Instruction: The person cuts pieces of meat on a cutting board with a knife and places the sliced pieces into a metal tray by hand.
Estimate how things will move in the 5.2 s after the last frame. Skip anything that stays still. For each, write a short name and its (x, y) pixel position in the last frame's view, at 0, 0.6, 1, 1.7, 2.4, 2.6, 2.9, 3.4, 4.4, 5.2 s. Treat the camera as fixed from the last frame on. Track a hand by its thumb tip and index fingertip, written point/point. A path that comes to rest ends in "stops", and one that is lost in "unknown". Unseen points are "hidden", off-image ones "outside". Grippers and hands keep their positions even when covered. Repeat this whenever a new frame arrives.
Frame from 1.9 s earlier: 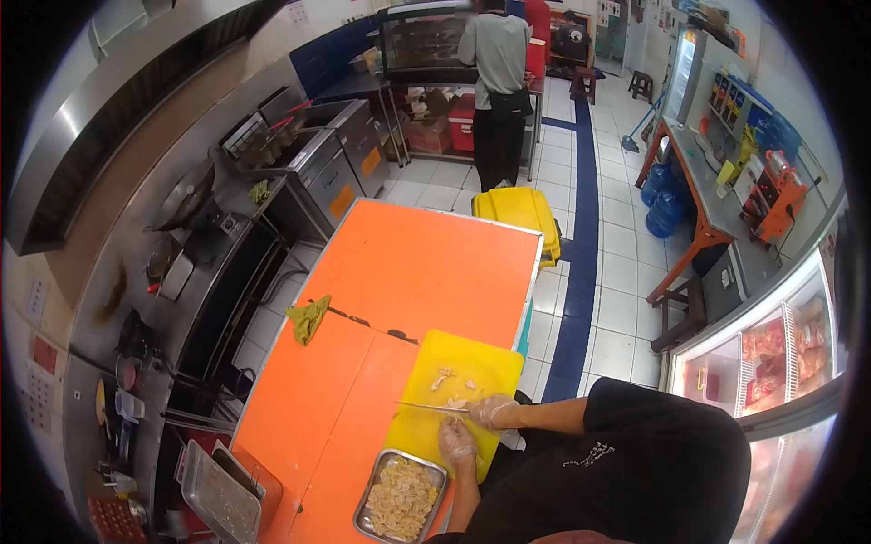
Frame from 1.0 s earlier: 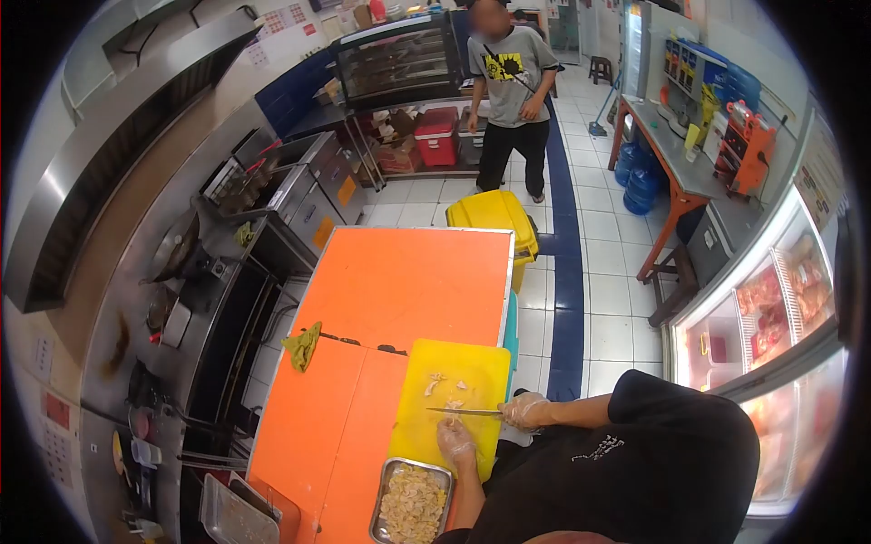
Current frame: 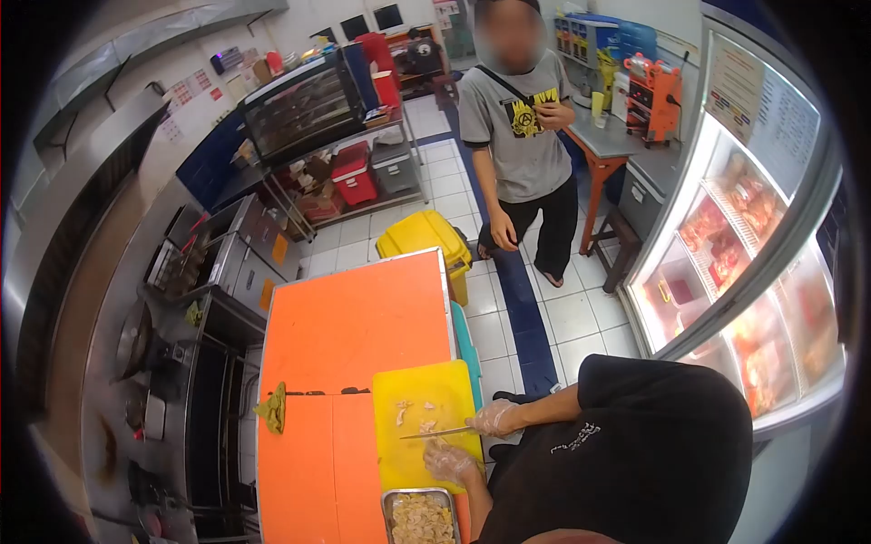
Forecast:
large kitchen knife: (442, 432) (439, 432) (441, 429) (399, 445) (410, 440) (457, 420) (425, 410) (421, 407) (441, 423) (417, 429)
left hand: (446, 445)/(431, 444) (449, 441)/(431, 440) (433, 443)/(426, 444) (434, 444)/(435, 446) (435, 443)/(437, 447) (433, 442)/(430, 444) (425, 447)/(421, 447) (416, 446)/(424, 450) (430, 443)/(430, 444) (432, 450)/(429, 450)
right hand: (471, 428)/(479, 426) (477, 433)/(477, 428) (475, 425)/(480, 420) (433, 435)/(431, 430) (443, 430)/(444, 426) (485, 411)/(487, 404) (466, 400)/(458, 401) (459, 398)/(452, 399) (464, 419)/(464, 411) (453, 422)/(454, 415)

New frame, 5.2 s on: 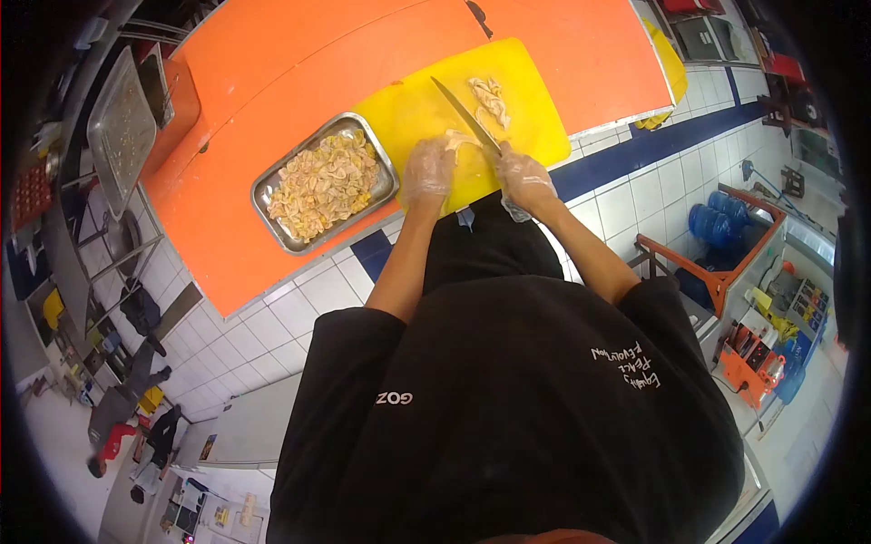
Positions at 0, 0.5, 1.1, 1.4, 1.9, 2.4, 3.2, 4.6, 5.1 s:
large kitchen knife: (471, 120) (417, 99) (511, 154) (531, 139) (518, 123) (520, 122) (494, 119) (482, 151) (436, 128)
chunk of pale meat: (456, 140) (447, 139) (437, 137) (466, 130) hidden hidden hidden hidden hidden
left hand: (450, 150)/(446, 145) (448, 154)/(442, 156) (451, 143)/(445, 142) (477, 146)/(471, 138) (344, 166)/(336, 161) (464, 113)/(466, 92) (317, 181)/(308, 168) (446, 147)/(439, 148) (444, 150)/(441, 154)
right hand: (500, 167)/(507, 163) (453, 144)/(458, 139) (531, 198)/(534, 201) (547, 182)/(550, 180) (545, 170)/(536, 157) (540, 161)/(543, 163) (515, 160)/(521, 157) (509, 196)/(507, 189) (468, 168)/(473, 162)

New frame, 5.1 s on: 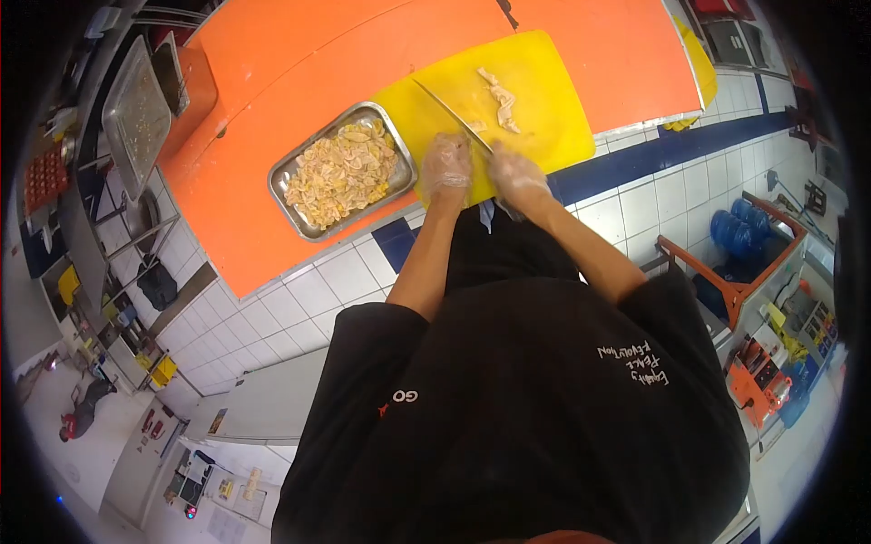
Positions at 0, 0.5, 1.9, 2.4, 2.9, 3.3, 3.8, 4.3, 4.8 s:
large kitchen knife: (457, 120) (497, 158) (537, 115) (522, 114) (544, 148) (532, 159) (528, 144) (523, 135) (513, 135)
left hand: (465, 143)/(462, 147) (467, 147)/(461, 145) (412, 67)/(404, 65) (334, 153)/(327, 151) (470, 85)/(474, 71) (355, 147)/(345, 135) (437, 152)/(412, 127) (325, 180)/(303, 165) (319, 192)/(306, 183)
right hand: (488, 163)/(494, 157) (525, 196)/(531, 192) (552, 156)/(555, 153) (543, 156)/(546, 155) (557, 193)/(562, 190) (555, 198)/(554, 201) (549, 185)/(552, 186) (544, 180)/(546, 177) (536, 183)/(540, 179)

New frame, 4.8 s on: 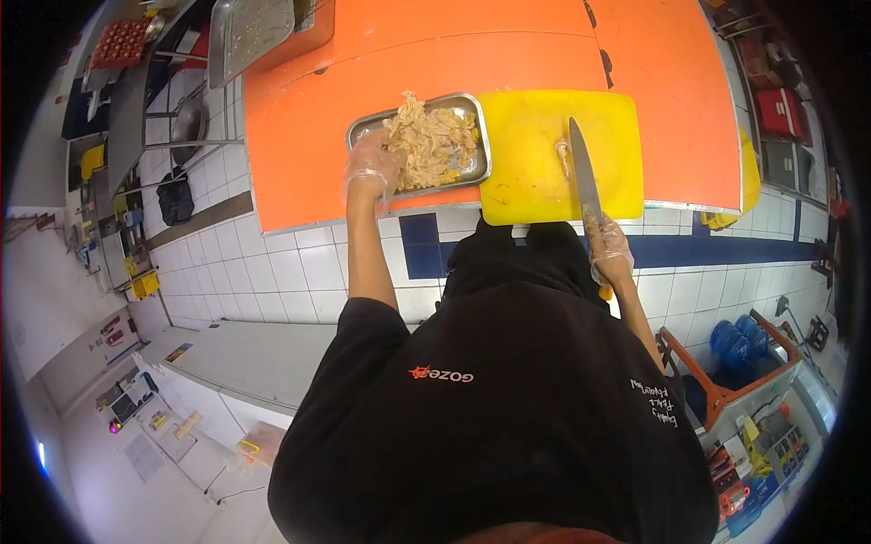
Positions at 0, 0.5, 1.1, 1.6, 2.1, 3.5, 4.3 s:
left hand: (405, 151)/(393, 140) (401, 139)/(387, 127) (423, 108)/(422, 100) (418, 112)/(409, 99) (414, 103)/(412, 96) (403, 165)/(383, 138) (409, 142)/(383, 123)

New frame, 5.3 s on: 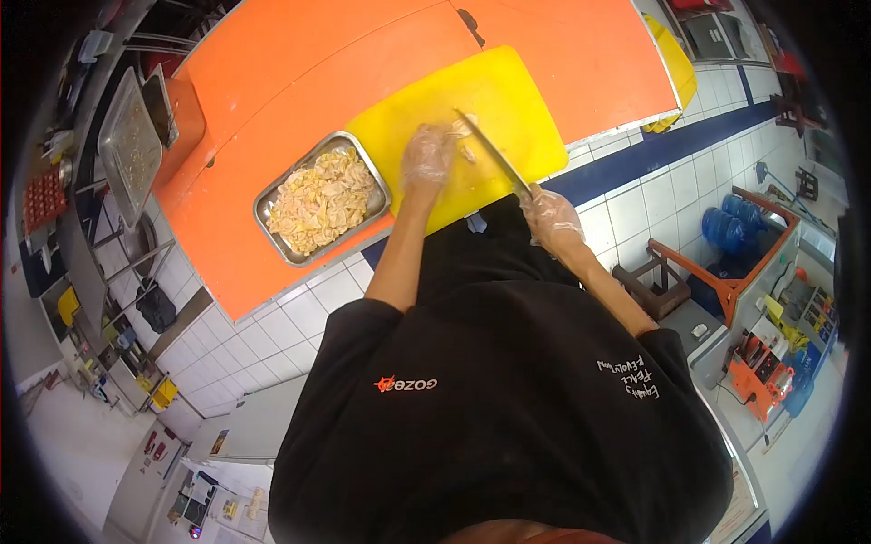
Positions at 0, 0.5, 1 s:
large kitchen knife: (495, 156) (432, 100) (462, 127)
right hand: (520, 198)/(525, 195) (472, 146)/(478, 140) (493, 168)/(497, 165)

